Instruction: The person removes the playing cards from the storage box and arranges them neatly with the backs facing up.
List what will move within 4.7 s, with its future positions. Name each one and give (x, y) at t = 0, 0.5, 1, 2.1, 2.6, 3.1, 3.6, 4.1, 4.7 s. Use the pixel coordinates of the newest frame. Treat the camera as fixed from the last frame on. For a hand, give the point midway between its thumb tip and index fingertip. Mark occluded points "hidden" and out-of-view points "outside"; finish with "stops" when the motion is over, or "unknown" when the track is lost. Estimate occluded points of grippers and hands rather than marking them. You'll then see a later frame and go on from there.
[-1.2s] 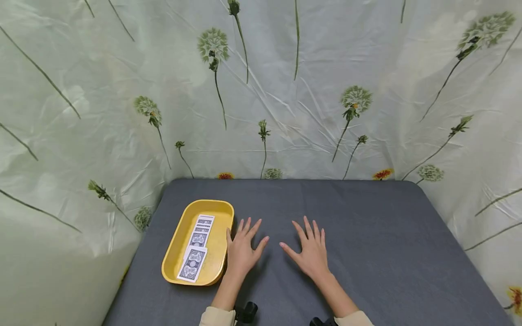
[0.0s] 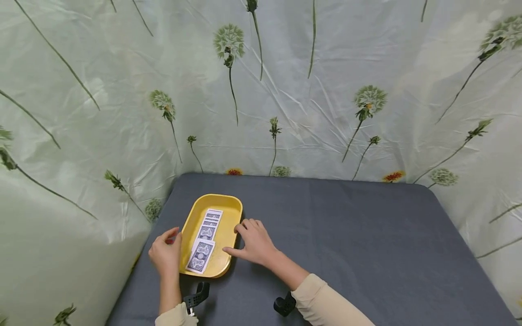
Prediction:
blue-backed playing card: (201, 256) (201, 256) (197, 256) (197, 256) (198, 255) (198, 253) (199, 249) (228, 214) (267, 232)
right hand: (227, 243) (199, 255) (194, 257) (199, 259) (198, 259) (195, 256) (194, 252) (225, 216) (264, 233)

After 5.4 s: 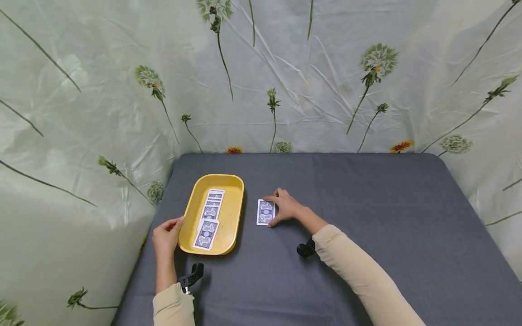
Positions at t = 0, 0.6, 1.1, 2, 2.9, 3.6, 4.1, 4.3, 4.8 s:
blue-backed playing card: (206, 234) (206, 234) (206, 234) (200, 235) (200, 225) (257, 196) (289, 210) stops
right hand: (262, 214) (244, 198) (203, 232) (198, 237) (193, 226) (252, 196) (284, 212) stops

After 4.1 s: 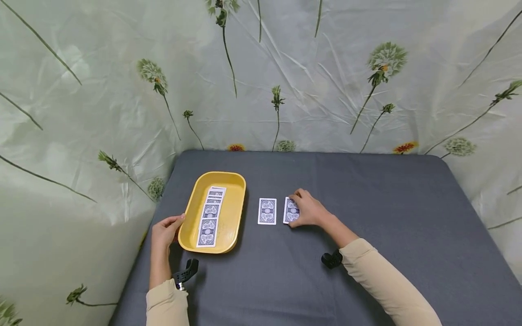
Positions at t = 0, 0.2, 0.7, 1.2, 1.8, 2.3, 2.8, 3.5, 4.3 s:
blue-backed playing card: (207, 232) (207, 232) (207, 232) (207, 232) (207, 232) (205, 232) (203, 229) (223, 212) (286, 203)
right hand: (287, 211) (287, 214) (285, 212) (258, 197) (204, 228) (202, 232) (199, 231) (219, 213) (283, 204)

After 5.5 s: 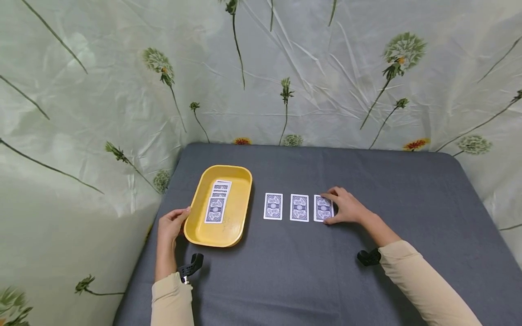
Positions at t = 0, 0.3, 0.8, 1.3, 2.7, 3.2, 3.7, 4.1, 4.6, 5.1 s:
right hand: (320, 209) (321, 209) (321, 211) (319, 210) (285, 199) (259, 199) (230, 207) (217, 215) (208, 218) (205, 215)

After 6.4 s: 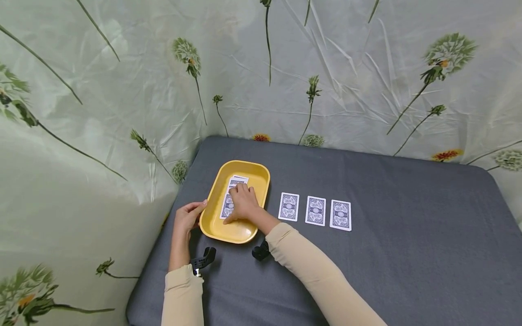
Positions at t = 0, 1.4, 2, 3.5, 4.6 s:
blue-backed playing card: (229, 206) (229, 208) (229, 208) (228, 211) (228, 225)
right hand: (224, 209) (225, 210) (225, 209) (222, 212) (223, 224)

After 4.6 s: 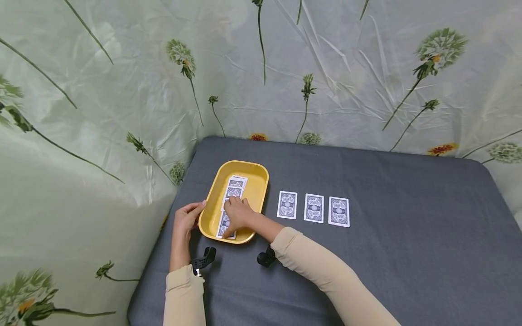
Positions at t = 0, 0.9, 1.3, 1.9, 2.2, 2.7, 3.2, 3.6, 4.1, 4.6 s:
blue-backed playing card: (227, 225) (226, 225) (230, 215) (259, 197) (283, 195) (331, 196) (368, 212) stops
right hand: (221, 224) (221, 225) (224, 217) (253, 198) (278, 196) (327, 198) (365, 212) (364, 216) stops

